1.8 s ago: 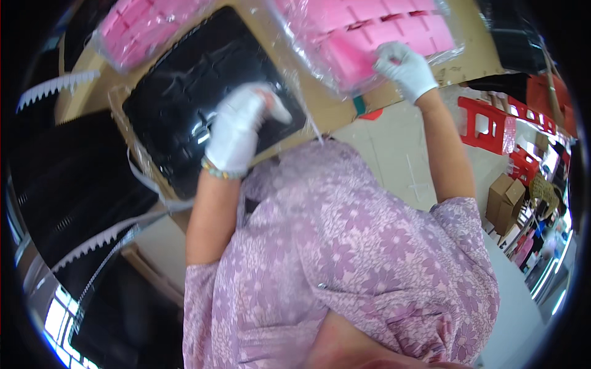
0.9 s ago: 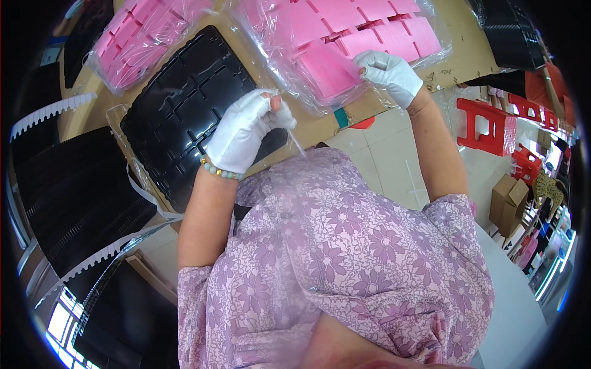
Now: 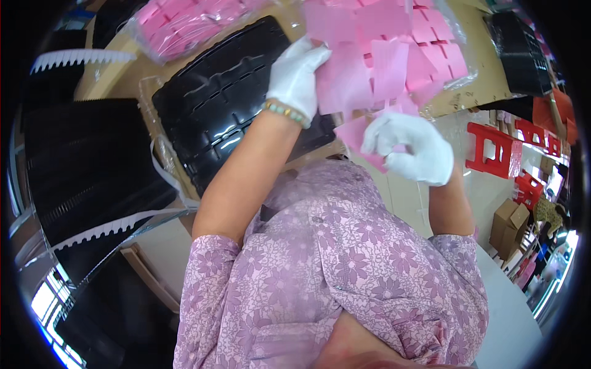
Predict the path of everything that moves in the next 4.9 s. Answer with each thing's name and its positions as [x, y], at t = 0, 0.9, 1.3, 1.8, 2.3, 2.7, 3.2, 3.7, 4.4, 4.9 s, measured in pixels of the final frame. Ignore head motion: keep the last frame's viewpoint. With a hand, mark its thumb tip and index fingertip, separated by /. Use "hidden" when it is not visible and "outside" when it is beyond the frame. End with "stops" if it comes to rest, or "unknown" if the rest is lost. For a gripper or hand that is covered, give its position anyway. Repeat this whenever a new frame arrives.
pink slotted foam sheet: [379, 69] [246, 101] [246, 99] [243, 104] [240, 107] [247, 107] [237, 107] [237, 107] [235, 108] [247, 97]
left hand: [327, 47]/[331, 37] [189, 112]/[186, 108] [188, 110]/[185, 106] [181, 117]/[173, 114] [229, 108]/[200, 91] [224, 97]/[188, 81] [234, 154]/[204, 124] [255, 194]/[229, 170] [300, 119]/[303, 117] [307, 103]/[312, 97]
right hand: [385, 158]/[388, 154] [245, 153]/[247, 153] [239, 159]/[245, 155] [286, 35]/[291, 29] [245, 73]/[252, 47] [246, 68]/[261, 34] [269, 122]/[271, 77] [334, 99]/[333, 87] [334, 115]/[330, 112] [332, 125]/[329, 119]

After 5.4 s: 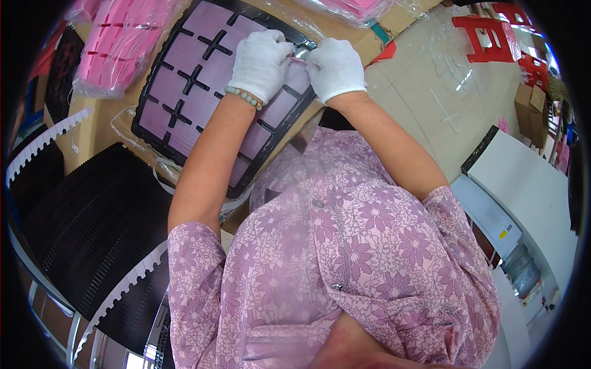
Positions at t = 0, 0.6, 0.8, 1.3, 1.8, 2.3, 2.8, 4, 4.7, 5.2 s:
pink slotted foam sheet: [220, 78] [218, 83] [219, 82] [220, 82] [220, 85] [220, 85] [198, 90] hidden hidden hidden
black plastic tray: [222, 80] [222, 80] [222, 80] [222, 80] [222, 80] [221, 90] [206, 92] [108, 292] [93, 255] [91, 256]
left hand: [285, 57]/[289, 49] [286, 54]/[288, 47] [271, 52]/[274, 44] [299, 80]/[299, 60] [322, 90]/[322, 62] [301, 108]/[297, 96] [271, 118]/[263, 94] [153, 353]/[151, 350] [128, 328]/[130, 326] [124, 327]/[128, 330]
right hand: [314, 62]/[315, 64] [318, 59]/[315, 60] [331, 56]/[323, 51] [323, 92]/[311, 73] [348, 57]/[333, 53] [343, 48]/[328, 47] outside [199, 48]/[178, 50] [192, 47]/[173, 51] [141, 154]/[124, 175]

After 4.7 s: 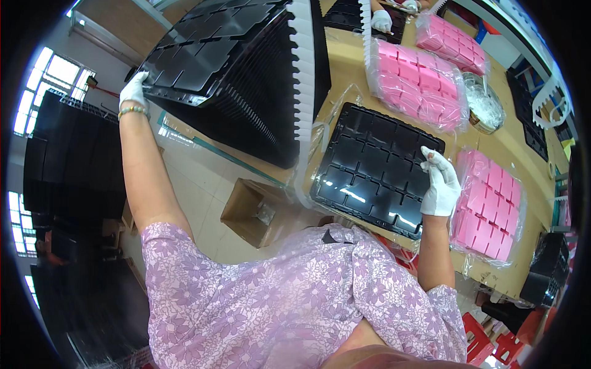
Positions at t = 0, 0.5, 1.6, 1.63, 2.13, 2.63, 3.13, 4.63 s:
long white toothed sticker strip: [303, 92] [303, 92] [335, 111] [335, 108] [342, 91] [304, 69] [313, 76] [320, 68]
small white adhesive tab: hidden hidden hidden hidden [338, 132] [361, 123] [353, 121] [349, 116]
left hand: [146, 72]/[146, 75] [149, 68]/[138, 71] [333, 130]/[341, 125] [332, 129]/[339, 123] [335, 113]/[342, 111] [312, 108]/[314, 107] [319, 105]/[321, 104] [338, 116]/[342, 112]
right hand: [430, 162]/[428, 152] [393, 146]/[387, 135] [341, 128]/[337, 119] [339, 130]/[339, 122] [338, 136]/[340, 130] [362, 118]/[367, 118] [357, 118]/[359, 116] [420, 142]/[425, 140]

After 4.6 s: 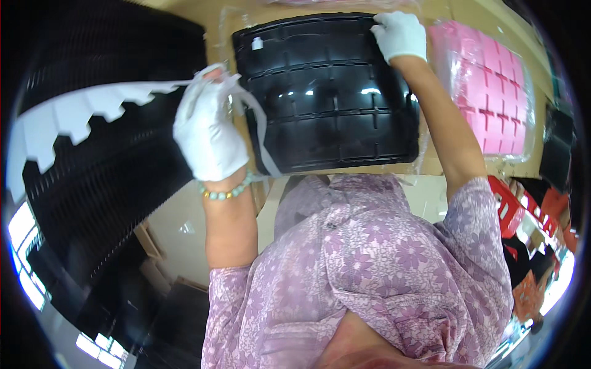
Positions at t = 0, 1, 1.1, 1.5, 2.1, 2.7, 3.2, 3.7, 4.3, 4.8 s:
long white toothed sticker strip: [106, 100] [171, 156] [165, 155] [151, 207] [162, 173] [142, 153] [155, 219] stops
small white adhesive tab: hidden [215, 128] [211, 145] [285, 147] [269, 153] stops
small white adhesive tab: hidden hidden hidden hidden hidden [226, 178] [387, 138] hidden hidden hidden
left hand: [213, 88]/[215, 75] [197, 131]/[208, 118] [191, 130]/[202, 117] [198, 174]/[208, 166] [208, 150]/[216, 133] [195, 129]/[217, 113] [223, 199]/[220, 191] [328, 157]/[320, 130] [240, 164]/[237, 158] [278, 129]/[283, 123]
right hand: [365, 29]/[370, 22] [222, 135]/[219, 128] [227, 136]/[220, 140] [284, 140]/[288, 138] [261, 136]/[263, 126] [248, 172]/[256, 171] [387, 134]/[391, 133] [375, 154]/[381, 132] [400, 141]/[395, 135] [403, 128]/[403, 116]

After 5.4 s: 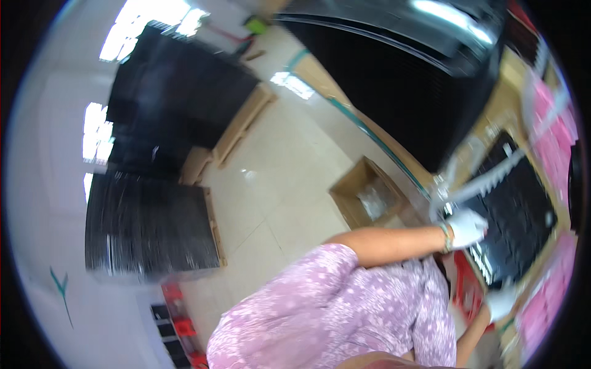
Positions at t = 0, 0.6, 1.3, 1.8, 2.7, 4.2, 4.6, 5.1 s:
left hand: [478, 234]/[479, 233] [488, 257]/[487, 258] [482, 279]/[478, 280] [502, 253]/[505, 260] [507, 235]/[510, 237] [510, 224]/[516, 230] [489, 193]/[493, 199] [467, 187]/[470, 194]
right hand: [501, 285]/[508, 275] [496, 289]/[497, 282] [497, 286]/[496, 283] [520, 257]/[517, 255] [543, 226]/[542, 226] [515, 236]/[516, 237] [514, 170]/[510, 159] [511, 156]/[508, 148]

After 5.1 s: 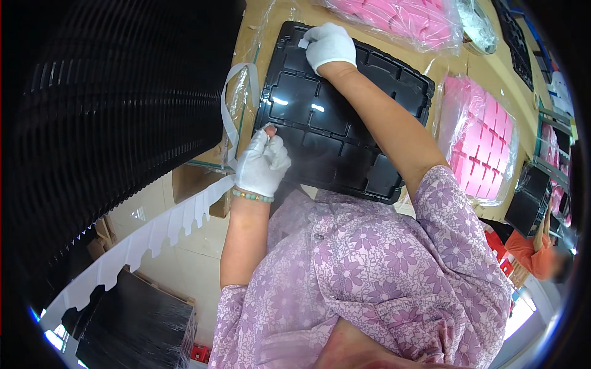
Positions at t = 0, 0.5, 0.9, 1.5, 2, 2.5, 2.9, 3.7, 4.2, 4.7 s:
left hand: [262, 127]/[269, 132] [258, 125]/[267, 130] [265, 126]/[277, 117] [255, 196]/[258, 191] [261, 179]/[265, 185] [266, 169]/[269, 177] [266, 163]/[272, 169] stops
right hand: [314, 44]/[305, 38] [308, 42]/[309, 42] [285, 130]/[287, 130] [293, 154]/[285, 147] [290, 154]/[293, 154] [299, 144]/[299, 143] [292, 138]/[298, 138] [293, 139]/[298, 138] [302, 128]/[305, 126] [297, 141]/[300, 140]

